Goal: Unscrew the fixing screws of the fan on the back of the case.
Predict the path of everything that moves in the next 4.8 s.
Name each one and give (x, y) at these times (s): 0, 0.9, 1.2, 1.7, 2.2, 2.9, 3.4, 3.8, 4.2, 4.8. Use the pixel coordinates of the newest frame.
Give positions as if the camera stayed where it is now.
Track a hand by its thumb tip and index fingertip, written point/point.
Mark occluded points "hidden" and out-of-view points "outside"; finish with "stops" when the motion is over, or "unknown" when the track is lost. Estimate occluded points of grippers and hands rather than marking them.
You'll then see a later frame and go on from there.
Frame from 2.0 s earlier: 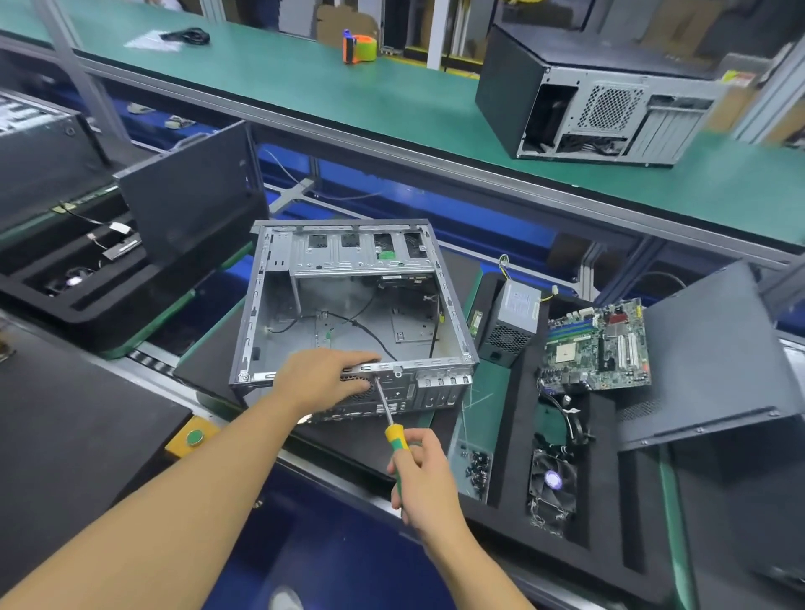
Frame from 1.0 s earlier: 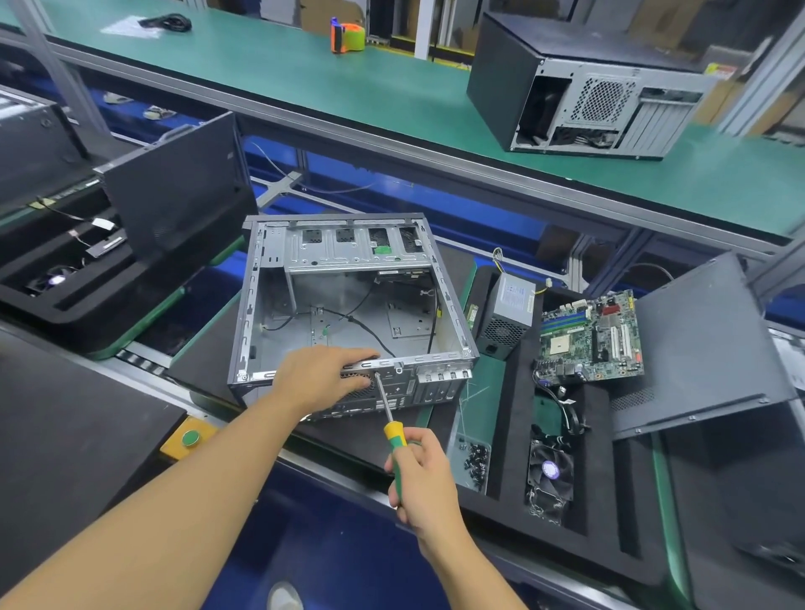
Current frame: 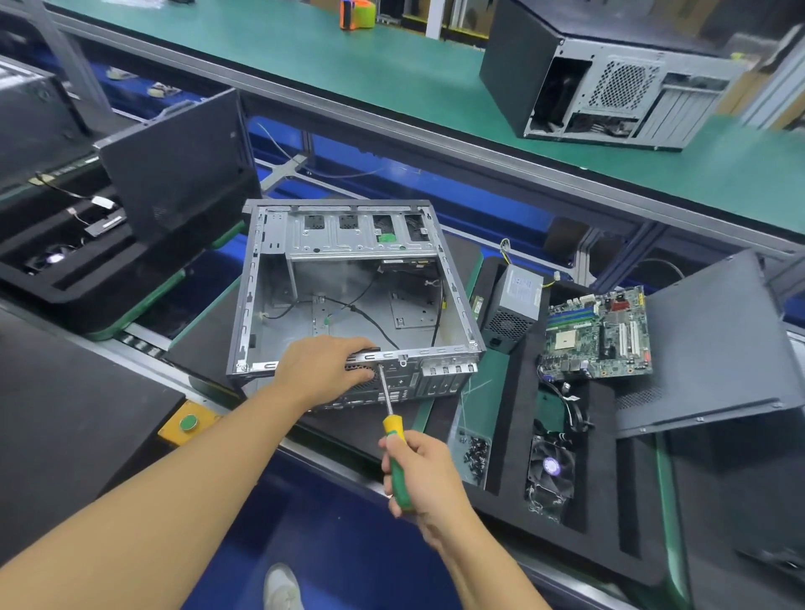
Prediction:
green and yellow screwdriver: (394, 431) (393, 423) (391, 444) (405, 436) (433, 454) (421, 451) (420, 451) (421, 451) (417, 456) (418, 457)
left hand: (374, 366)/(372, 342) (359, 373)/(357, 343) (354, 366)/(361, 350) (355, 367)/(362, 345) (438, 431)/(418, 456) (450, 458)/(440, 465) (442, 454)/(436, 464) (425, 453)/(440, 461) (423, 466)/(415, 450) (429, 467)/(433, 462)
right hand: (391, 441)/(383, 454) (382, 453)/(404, 461) (391, 447)/(371, 475) (394, 460)/(413, 466) (432, 462)/(444, 467) (423, 488)/(431, 507) (425, 488)/(431, 506) (441, 474)/(415, 500) (446, 477)/(410, 510) (446, 475)/(409, 498)

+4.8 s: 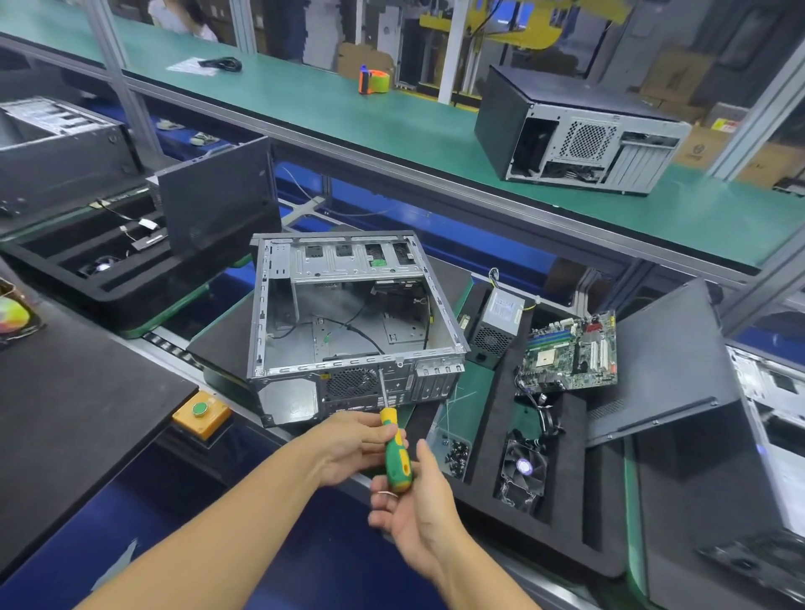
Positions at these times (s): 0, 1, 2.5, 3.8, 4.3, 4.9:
green and yellow screwdriver: (391, 425) (395, 421) (398, 424) (400, 418) (413, 429) (354, 452)
left hand: (400, 433)/(404, 432) (408, 423)/(406, 425) (413, 420)/(410, 426) (387, 364)/(390, 372) (347, 414)/(353, 402) (318, 356)/(319, 365)
right hand: (413, 439)/(382, 459) (391, 441)/(400, 443) (395, 447)/(402, 454) (391, 445)/(411, 433) (418, 457)/(405, 442) (360, 468)/(355, 467)

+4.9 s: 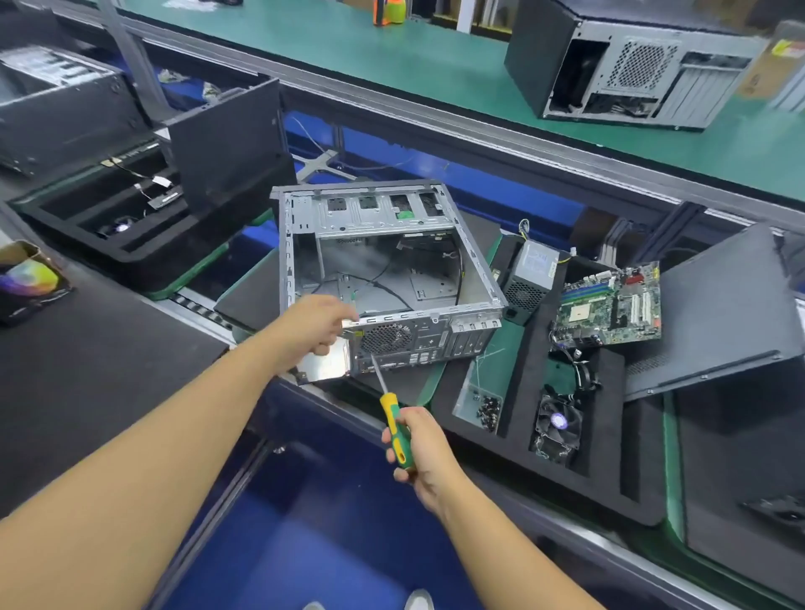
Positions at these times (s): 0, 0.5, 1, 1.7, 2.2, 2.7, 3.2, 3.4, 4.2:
green and yellow screwdriver: (391, 407) (371, 409) (372, 412) (369, 411) (374, 411) stops
left hand: (352, 312)/(353, 321) (363, 337)/(350, 323) (362, 335)/(357, 321) (363, 337)/(341, 336) (363, 336)/(340, 336) (362, 335)/(340, 336) (358, 349)/(335, 342) stops
right hand: (398, 423)/(392, 422) (375, 418)/(366, 416) (377, 417)/(367, 419) (371, 420)/(366, 418) (378, 420)/(369, 420) (383, 420)/(370, 421) (377, 421)/(356, 426) (378, 420)/(367, 426) (366, 435)/(382, 427)

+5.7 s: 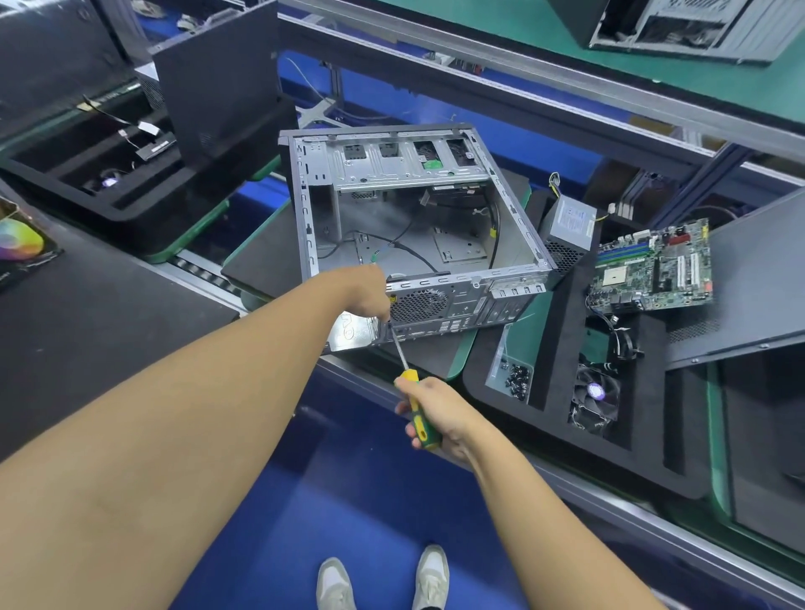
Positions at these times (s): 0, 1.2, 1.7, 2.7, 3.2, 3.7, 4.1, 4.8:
green and yellow screwdriver: (411, 381) (415, 382) (421, 381) (410, 387) (414, 385) (450, 383) (454, 375) (456, 374)
left hand: (385, 313)/(370, 311) (384, 313)/(367, 311) (384, 313)/(366, 310) (377, 349)/(387, 360) (396, 327)/(399, 337) (379, 366)/(390, 360) (396, 359)/(404, 368) (449, 359)/(451, 383)
right hand: (398, 381)/(404, 397) (397, 397)/(412, 399) (409, 412)/(425, 401) (414, 398)/(397, 401) (402, 399)/(417, 385) (442, 402)/(443, 395) (455, 376)/(447, 386) (457, 371)/(440, 382)

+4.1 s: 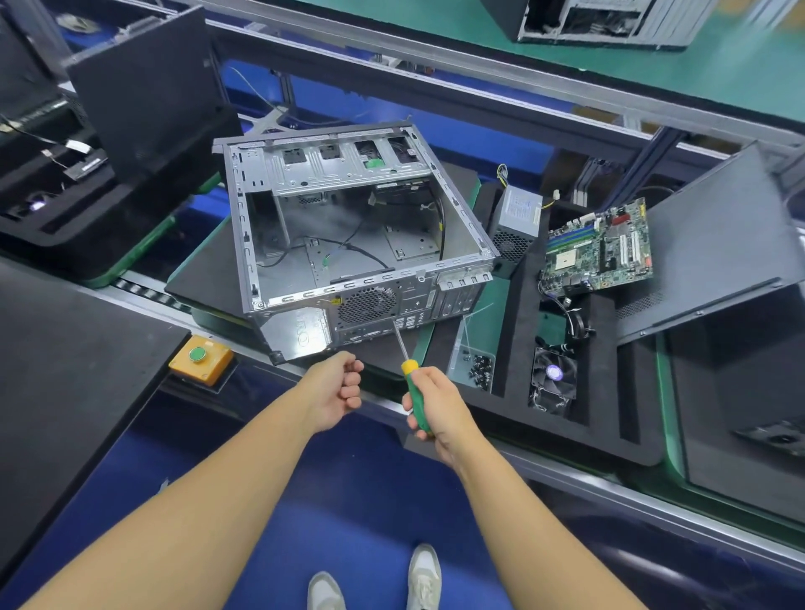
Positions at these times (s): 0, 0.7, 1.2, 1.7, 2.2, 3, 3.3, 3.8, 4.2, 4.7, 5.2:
green and yellow screwdriver: (410, 371) (413, 369) (412, 374) (416, 369) (419, 368) (428, 357) (427, 349) (426, 355) (424, 361) (417, 370) (416, 366)
left hand: (353, 361)/(360, 369) (403, 355)/(409, 380) (424, 359)/(412, 379) (429, 351)/(427, 384) (428, 357)/(429, 379) (412, 358)/(434, 375) unknown
right hand: (411, 372)/(404, 383) (413, 366)/(397, 380) (407, 387)/(420, 384) (427, 378)/(409, 405) (420, 388)/(428, 412) (453, 368)/(435, 384) (452, 348)/(448, 351) unknown

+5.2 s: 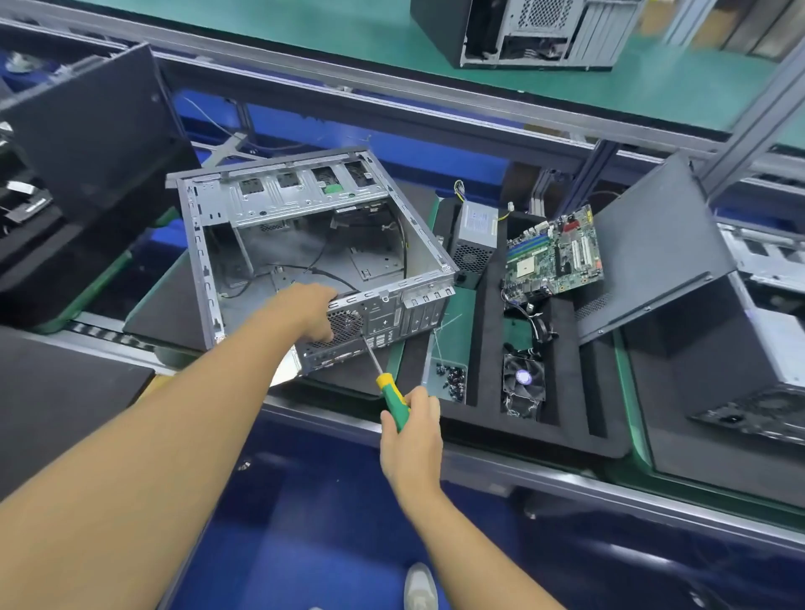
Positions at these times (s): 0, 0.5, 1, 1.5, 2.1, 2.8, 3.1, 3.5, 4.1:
right hand: (387, 414)/(401, 414) (387, 402)/(373, 422) (388, 392)/(373, 418) (392, 400)/(407, 411) (388, 403)/(388, 416) (393, 405)/(408, 415) (397, 398)/(376, 422) (380, 396)/(394, 409) (386, 389)/(383, 405)

